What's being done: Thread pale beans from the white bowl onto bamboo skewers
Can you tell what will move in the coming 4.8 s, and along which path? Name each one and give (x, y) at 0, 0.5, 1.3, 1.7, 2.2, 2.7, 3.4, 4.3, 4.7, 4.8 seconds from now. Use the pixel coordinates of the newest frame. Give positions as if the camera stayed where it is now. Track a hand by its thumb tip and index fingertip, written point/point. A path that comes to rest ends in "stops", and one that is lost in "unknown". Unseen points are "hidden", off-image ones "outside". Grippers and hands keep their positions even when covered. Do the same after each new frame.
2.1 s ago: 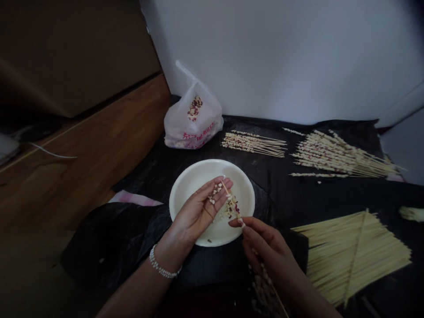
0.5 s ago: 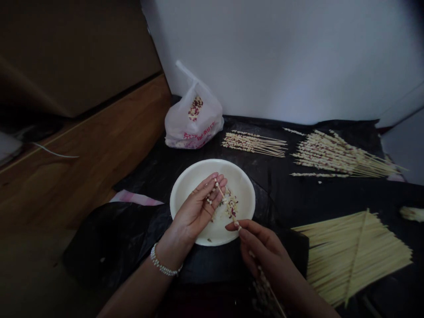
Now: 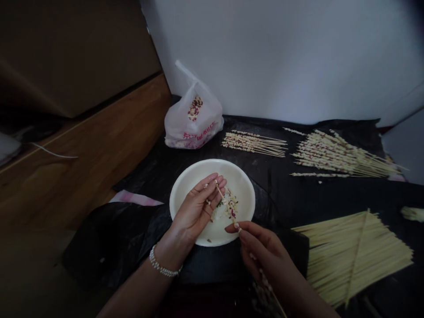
handful of pale beans: (211, 196) (211, 198) (213, 198) (215, 201) (215, 203) (219, 205) (216, 193) (211, 194) stops
left hand: (217, 184)/(216, 175) (218, 185)/(218, 176) (218, 183)/(220, 181) (222, 186)/(222, 183) (224, 188)/(225, 187) (224, 188)/(227, 186) (218, 192)/(220, 178) (217, 186)/(216, 172) stops
right hand: (238, 229)/(226, 232) (238, 229)/(226, 230) (240, 230)/(227, 228) (239, 229)/(227, 227) (239, 230)/(228, 227) (243, 223)/(230, 223) (244, 223)/(231, 224) (239, 229)/(227, 228) stops

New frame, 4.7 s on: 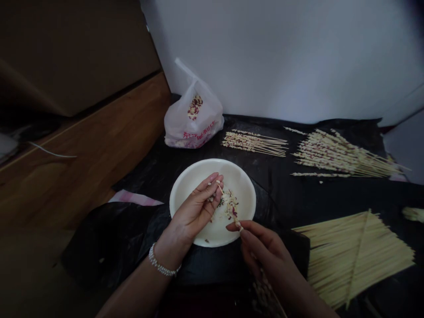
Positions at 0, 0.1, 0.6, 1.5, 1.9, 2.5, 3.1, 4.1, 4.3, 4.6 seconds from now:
left hand: (217, 187)/(215, 171) (218, 187)/(215, 172) (216, 185)/(213, 171) (216, 185)/(214, 173) (217, 184)/(215, 175) (217, 185)/(222, 180) (221, 187)/(223, 184) (217, 188)/(220, 177) (221, 196)/(223, 178) (220, 192)/(221, 177)

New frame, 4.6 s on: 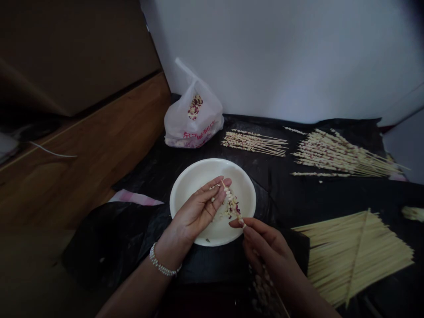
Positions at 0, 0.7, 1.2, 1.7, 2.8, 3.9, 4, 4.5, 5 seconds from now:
left hand: (220, 191)/(221, 177) (219, 186)/(220, 177) (220, 187)/(222, 178) (219, 186)/(220, 177) (216, 181)/(223, 179) (217, 181)/(218, 180) (218, 181)/(219, 180) (220, 182)/(221, 183) (224, 185)/(225, 185)

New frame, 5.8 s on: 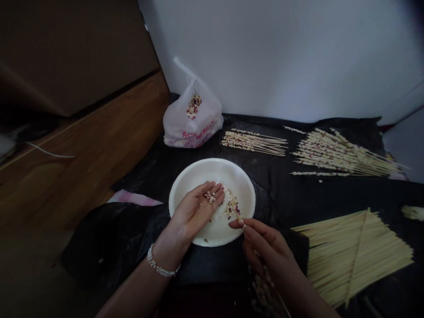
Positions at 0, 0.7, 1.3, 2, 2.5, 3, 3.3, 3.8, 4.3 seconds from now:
left hand: (211, 183)/(214, 181) (217, 186)/(218, 177) (216, 184)/(218, 176) (217, 184)/(218, 177) (219, 185)/(220, 180) (218, 185)/(221, 179) (214, 187)/(213, 174) (219, 193)/(220, 177) (218, 205)/(222, 177)

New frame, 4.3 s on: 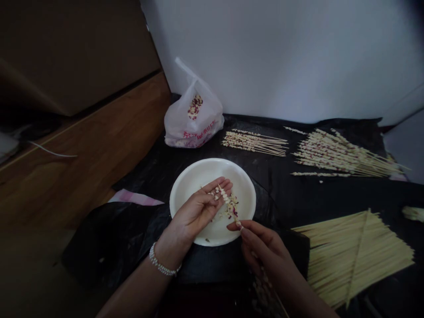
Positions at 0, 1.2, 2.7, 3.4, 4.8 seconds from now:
bamboo skewer threaded with beans: (245, 238) (245, 237) (246, 237) (245, 239) (231, 224)
handful of pale beans: (216, 194) (212, 196) (213, 198) (213, 200) (193, 184)
left hand: (219, 204)/(223, 177) (218, 187)/(216, 178) (218, 184)/(219, 179) (218, 183)/(222, 180) (190, 170)/(192, 166)
right hand: (240, 227)/(228, 229) (240, 227)/(228, 229) (241, 226)/(228, 228) (239, 229)/(227, 228) (235, 233)/(228, 251)

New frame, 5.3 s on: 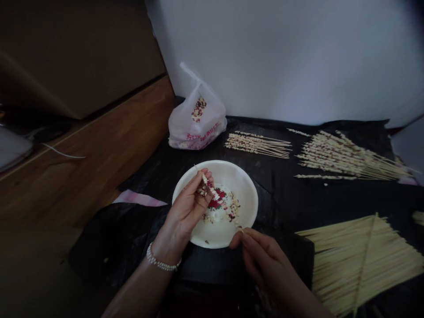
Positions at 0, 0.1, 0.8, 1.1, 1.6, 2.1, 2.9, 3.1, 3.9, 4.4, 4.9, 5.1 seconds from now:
bamboo skewer threaded with beans: (237, 229) (238, 229) (256, 240) (258, 237) (263, 233) (264, 233) (264, 232) (265, 232) (266, 232) (255, 237) (252, 240) (251, 241)
handful of pale beans: (203, 190) (206, 191) (223, 202) (216, 200) (219, 196) hidden hidden hidden (205, 199) (210, 193) (212, 197) (212, 197)
left hand: (204, 174)/(206, 170) (205, 174)/(207, 170) (226, 194)/(234, 185) (216, 188)/(224, 183) (221, 186)/(232, 178) (236, 213)/(241, 194) (255, 231)/(246, 236) (257, 244)/(247, 238) (215, 178)/(214, 193) (210, 181)/(221, 174) (218, 186)/(219, 175) (218, 185)/(220, 175)
right hand: (239, 232)/(231, 252) (241, 232)/(231, 250) (247, 229)/(233, 236) (250, 226)/(236, 232) (254, 220)/(242, 226) (256, 217)/(244, 223) (257, 217)/(245, 225) (256, 217)/(247, 227) (257, 217)/(246, 224) (248, 226)/(234, 235) (246, 231)/(232, 238) (244, 234)/(231, 241)

